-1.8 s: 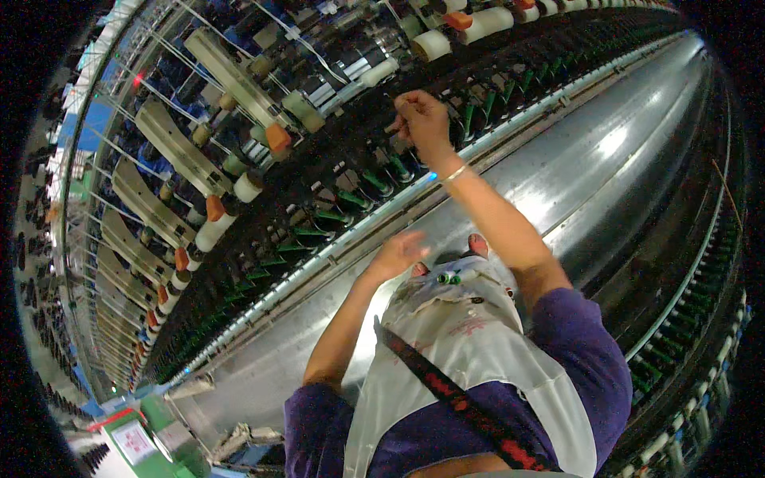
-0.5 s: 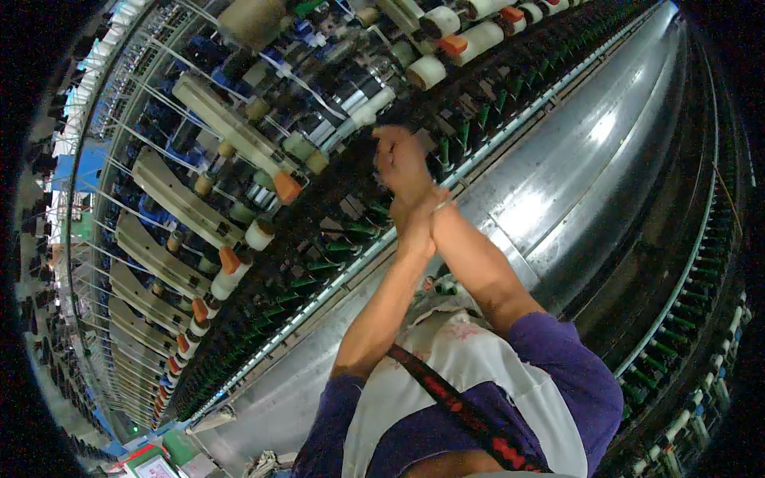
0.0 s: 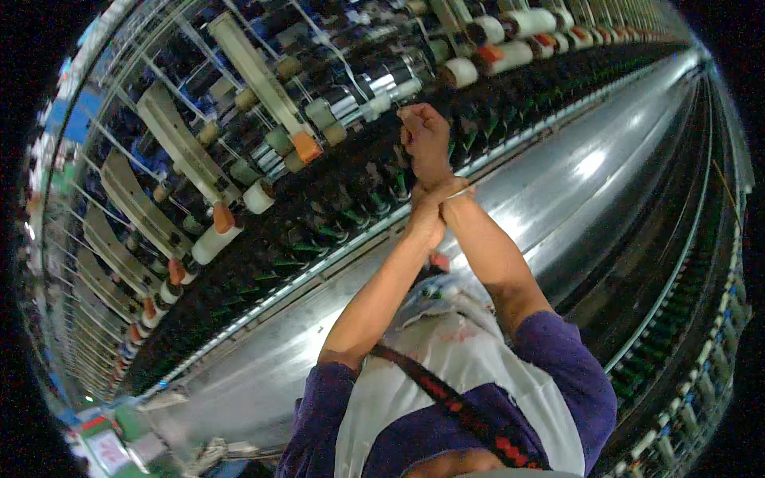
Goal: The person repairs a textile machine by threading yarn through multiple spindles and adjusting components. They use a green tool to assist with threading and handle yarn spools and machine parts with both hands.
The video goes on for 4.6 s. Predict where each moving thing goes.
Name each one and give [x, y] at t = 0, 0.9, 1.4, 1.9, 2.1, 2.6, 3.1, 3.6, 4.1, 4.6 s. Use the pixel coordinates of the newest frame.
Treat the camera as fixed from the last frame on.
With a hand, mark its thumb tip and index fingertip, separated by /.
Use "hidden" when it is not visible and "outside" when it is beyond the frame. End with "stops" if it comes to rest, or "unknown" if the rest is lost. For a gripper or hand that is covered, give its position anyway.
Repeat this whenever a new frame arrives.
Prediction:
large white fiber tuft: [380, 104] [380, 104] [389, 103] [376, 107] [374, 109] [379, 117] [401, 105] [378, 111] [413, 172] hidden
left hand: [457, 184]/[456, 178] [490, 171]/[480, 149] [442, 182]/[439, 181] [434, 181]/[431, 181] [439, 181]/[434, 178] [415, 180]/[419, 173] [367, 151]/[383, 150] [360, 113]/[377, 119] [406, 202]/[407, 201] [404, 297]/[409, 290]
right hand: [400, 114]/[398, 116] [409, 118]/[413, 119] [393, 121]/[394, 120] [376, 128]/[380, 126] [375, 137]/[380, 134] [391, 128]/[392, 125] [402, 121]/[407, 126] [386, 117]/[384, 120] [430, 207]/[428, 208] [391, 122]/[390, 122]

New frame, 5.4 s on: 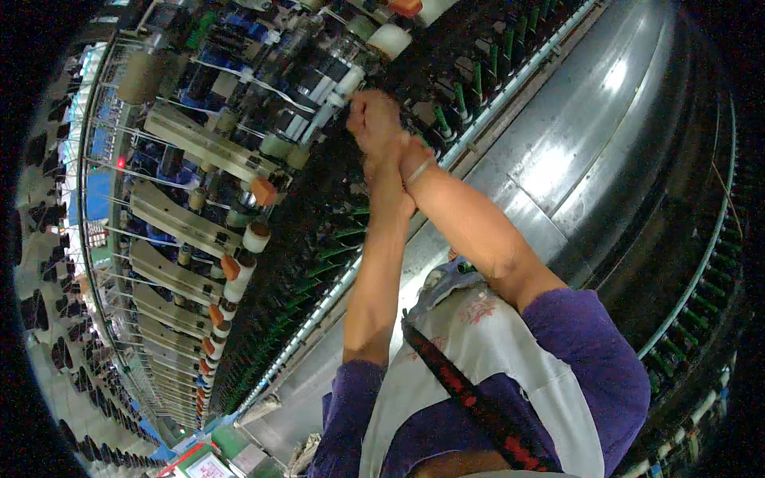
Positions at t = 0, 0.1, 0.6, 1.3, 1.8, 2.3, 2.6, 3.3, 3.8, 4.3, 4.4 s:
white fiber tuft: hidden [324, 112] [324, 112] [324, 112] [324, 112] [312, 123] [315, 123] [299, 132] hidden hidden hidden
white fiber tuft: hidden hidden hidden hidden hidden hidden hidden hidden [347, 94] [333, 112] [333, 111]
left hand: [413, 141]/[411, 135] [415, 140]/[412, 137] [412, 140]/[413, 139] [417, 131]/[420, 131] [418, 136]/[417, 140] [411, 152]/[418, 153] [336, 168]/[357, 153] [347, 121]/[357, 118] [449, 268]/[452, 260] [332, 125]/[353, 120] [330, 118]/[351, 114]
right hand: [364, 98]/[362, 102] [358, 105]/[355, 108] [360, 102]/[354, 104] [364, 90]/[365, 91] [360, 103]/[361, 104] [353, 122]/[355, 126] [355, 106]/[354, 109] [390, 106]/[393, 110] [361, 119]/[361, 117] [351, 111]/[350, 114] [353, 113]/[354, 117]

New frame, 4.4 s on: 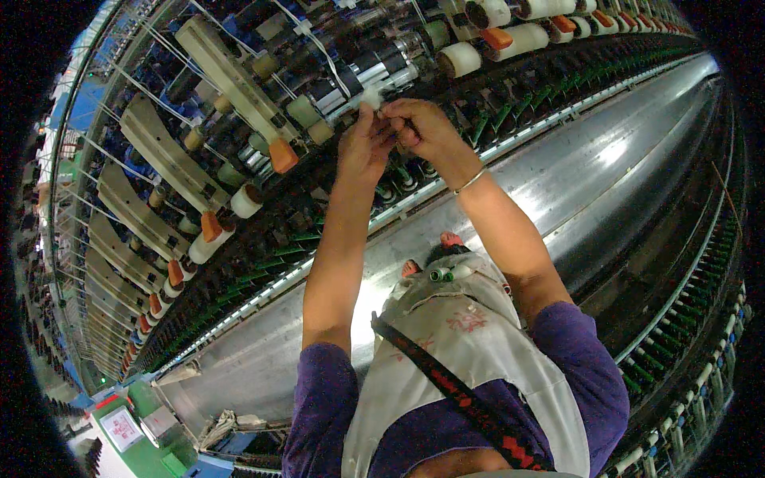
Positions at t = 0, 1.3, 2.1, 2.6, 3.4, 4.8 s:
left hand: [360, 104]/[379, 108] [417, 233]/[427, 228] [372, 94]/[387, 97] [409, 282]/[421, 273] [406, 72]/[407, 68] [403, 109]/[400, 89]
right hand: [387, 108]/[385, 112] [402, 96]/[402, 99] [418, 125]/[416, 129] [419, 82]/[418, 86] [450, 248]/[455, 249] [483, 225]/[476, 205]

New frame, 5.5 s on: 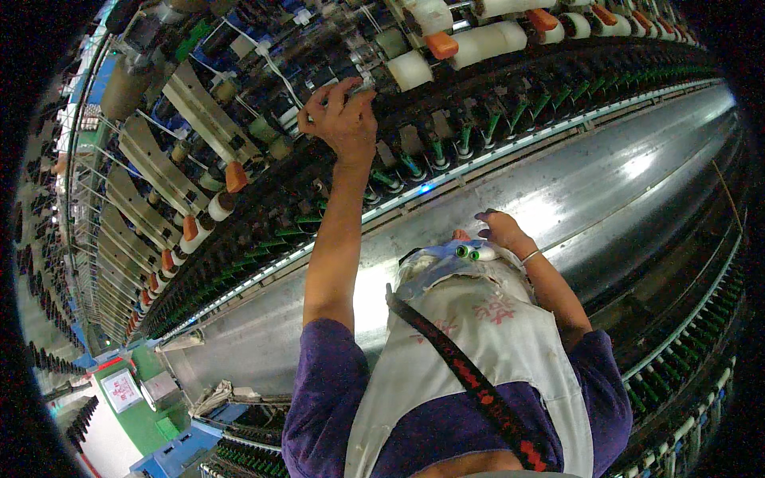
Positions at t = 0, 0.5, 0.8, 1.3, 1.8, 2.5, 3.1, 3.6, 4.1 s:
thin metal pick tool: hidden hidden hidden hidden [491, 223] [513, 253] [490, 227] [399, 141] [353, 113]
white fiber clump: hidden hidden [344, 111] [359, 111] [372, 111] hidden hidden hidden hidden
left hand: [367, 96]/[369, 92] [364, 82]/[361, 74] [344, 107]/[345, 111] [358, 89]/[369, 74] [351, 110]/[354, 111] [404, 282]/[409, 286] [464, 290]/[471, 284] [421, 234]/[426, 218] [333, 69]/[337, 59]
right hand: [483, 236]/[478, 218] [472, 233]/[467, 218] [480, 240]/[477, 225] [470, 235]/[464, 218] [490, 241]/[488, 229] [511, 260]/[509, 255] [497, 252]/[494, 240] [400, 169]/[387, 181] [359, 121]/[351, 130]

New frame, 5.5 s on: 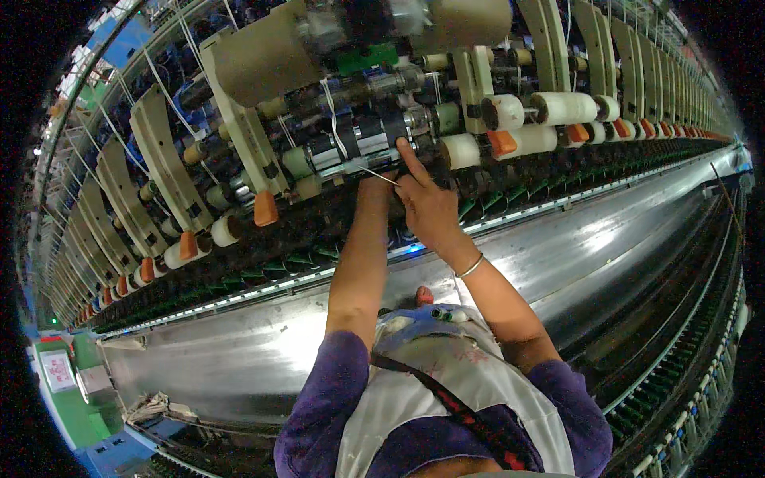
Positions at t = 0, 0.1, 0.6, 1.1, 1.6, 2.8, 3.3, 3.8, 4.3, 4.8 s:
drafting pressure arm with orange handle: [365, 26] [365, 26] [365, 26] [365, 26] [365, 26] [335, 64] [382, 91] [392, 94] [402, 97] [355, 56]
thin metal pick tool: [381, 177] [382, 175] [403, 201] [423, 225] [422, 266] [422, 283] [473, 287] [494, 328] [500, 360] hidden
left hand: [358, 136]/[372, 125] [362, 127]/[376, 116] [370, 128]/[385, 116] [391, 189]/[398, 175] [349, 177]/[334, 150] [320, 27]/[323, 12] [421, 134]/[415, 130] [400, 132]/[388, 142] [435, 159]/[421, 168] [419, 159]/[409, 164]
right hand: [408, 190]/[409, 193] [409, 190]/[412, 194] [383, 191]/[392, 174] [419, 234]/[427, 236] [431, 277]/[433, 273] [438, 292]/[438, 292] [473, 299]/[467, 290] [510, 343]/[502, 334] [513, 375]/[510, 367] [454, 322]/[457, 319]

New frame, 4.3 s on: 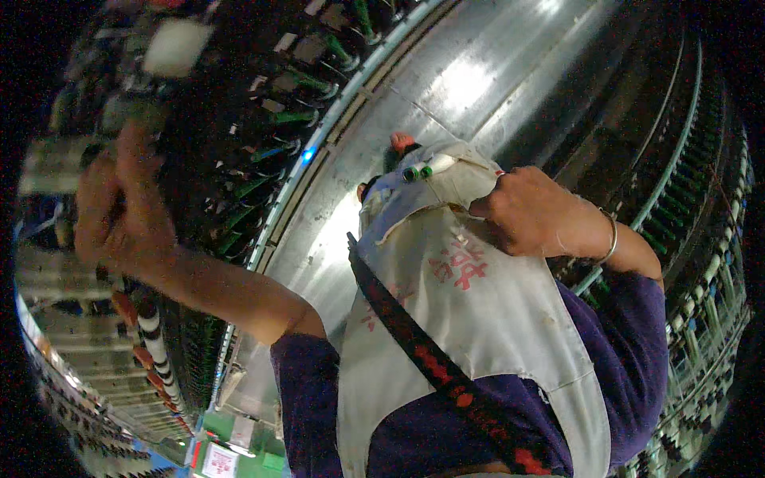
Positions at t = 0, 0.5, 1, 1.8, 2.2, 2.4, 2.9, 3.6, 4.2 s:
left hand: [130, 136]/[132, 158] [102, 184]/[105, 196] unknown
right hand: [497, 230]/[488, 219] [377, 204]/[384, 193] unknown

